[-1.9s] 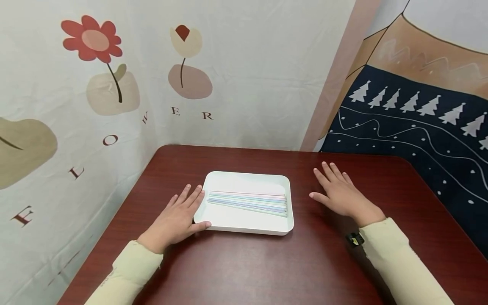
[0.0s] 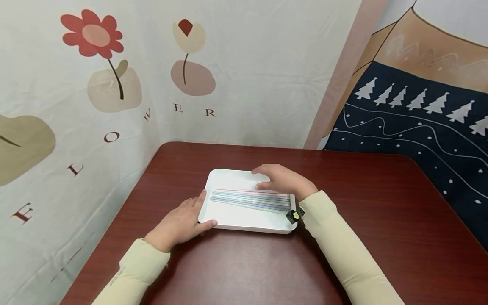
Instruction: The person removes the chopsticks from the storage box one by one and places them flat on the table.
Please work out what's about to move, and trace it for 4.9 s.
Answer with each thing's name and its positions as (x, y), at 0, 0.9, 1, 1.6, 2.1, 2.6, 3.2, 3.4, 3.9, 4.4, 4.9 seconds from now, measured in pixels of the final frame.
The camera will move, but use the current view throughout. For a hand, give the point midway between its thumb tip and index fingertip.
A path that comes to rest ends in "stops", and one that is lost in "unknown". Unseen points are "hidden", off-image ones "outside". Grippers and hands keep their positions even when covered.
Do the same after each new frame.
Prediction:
pink chopstick: (251, 191) (251, 191) (251, 191) (251, 191) (250, 191) (251, 191) (253, 189) (250, 187) (247, 180) (257, 173) (289, 170)
right hand: (247, 182) (239, 188) (238, 189) (238, 190) (239, 192) (241, 190) (241, 191) (240, 189) (237, 181) (248, 174) (281, 170)

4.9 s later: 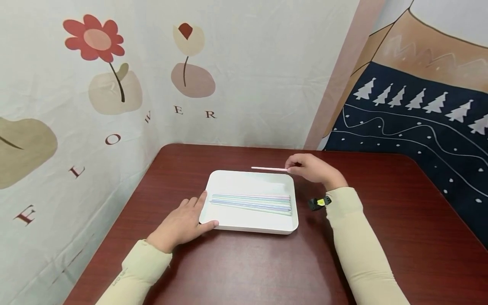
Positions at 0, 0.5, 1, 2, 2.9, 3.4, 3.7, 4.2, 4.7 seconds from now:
pink chopstick: (289, 170) (329, 171) (337, 177) stops
right hand: (281, 171) (321, 171) (328, 178) (326, 179) (277, 172) (252, 185) (247, 192) stops

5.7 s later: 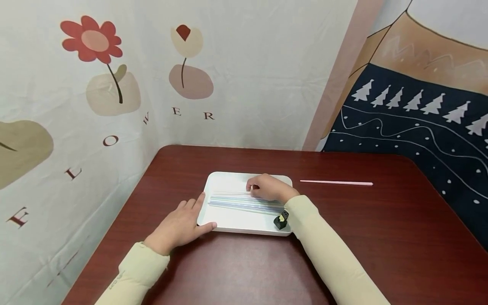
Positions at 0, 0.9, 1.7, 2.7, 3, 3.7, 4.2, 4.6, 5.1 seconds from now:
cream chopstick: (249, 191) (263, 182) (312, 180) (339, 186) stops
right hand: (243, 194) (256, 183) (306, 180) (333, 187) (333, 187) (335, 188) (336, 188) (319, 178) (271, 179)

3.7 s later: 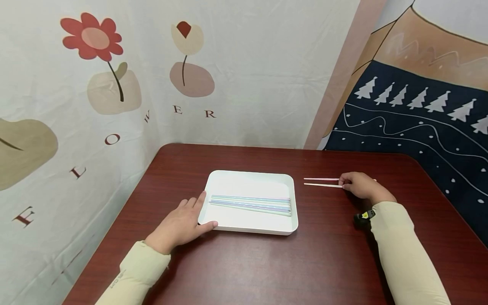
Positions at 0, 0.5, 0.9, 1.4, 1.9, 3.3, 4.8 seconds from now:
pink chopstick: (251, 197) (251, 197) (251, 197) (251, 197) (251, 197) (254, 194) (259, 182)
right hand: (337, 187) (338, 186) (321, 177) (273, 178) (247, 192) (249, 195) (252, 184)

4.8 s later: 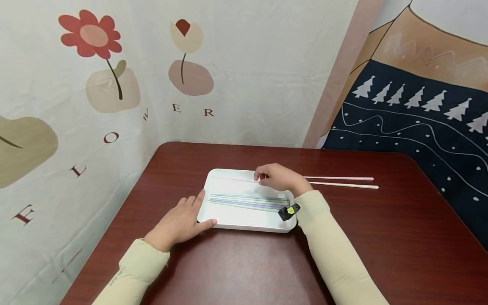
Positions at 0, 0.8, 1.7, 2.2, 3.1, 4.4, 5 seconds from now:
pink chopstick: (258, 181) (295, 177) (338, 185) (347, 192) (346, 192) stops
right hand: (251, 183) (287, 178) (332, 186) (341, 193) (343, 193) (341, 190) (323, 183)

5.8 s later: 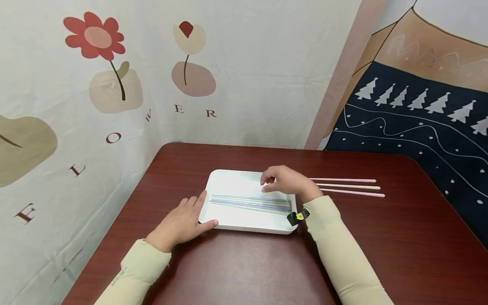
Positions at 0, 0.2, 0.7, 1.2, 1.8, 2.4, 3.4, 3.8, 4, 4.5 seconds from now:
light blue chopstick: (251, 198) (251, 198) (251, 198) (251, 197) (251, 195) (251, 195) (256, 183) (279, 177) (299, 179) (339, 186)
right hand: (256, 189) (250, 192) (247, 198) (244, 197) (243, 197) (243, 197) (249, 183) (271, 178) (292, 180) (329, 189)

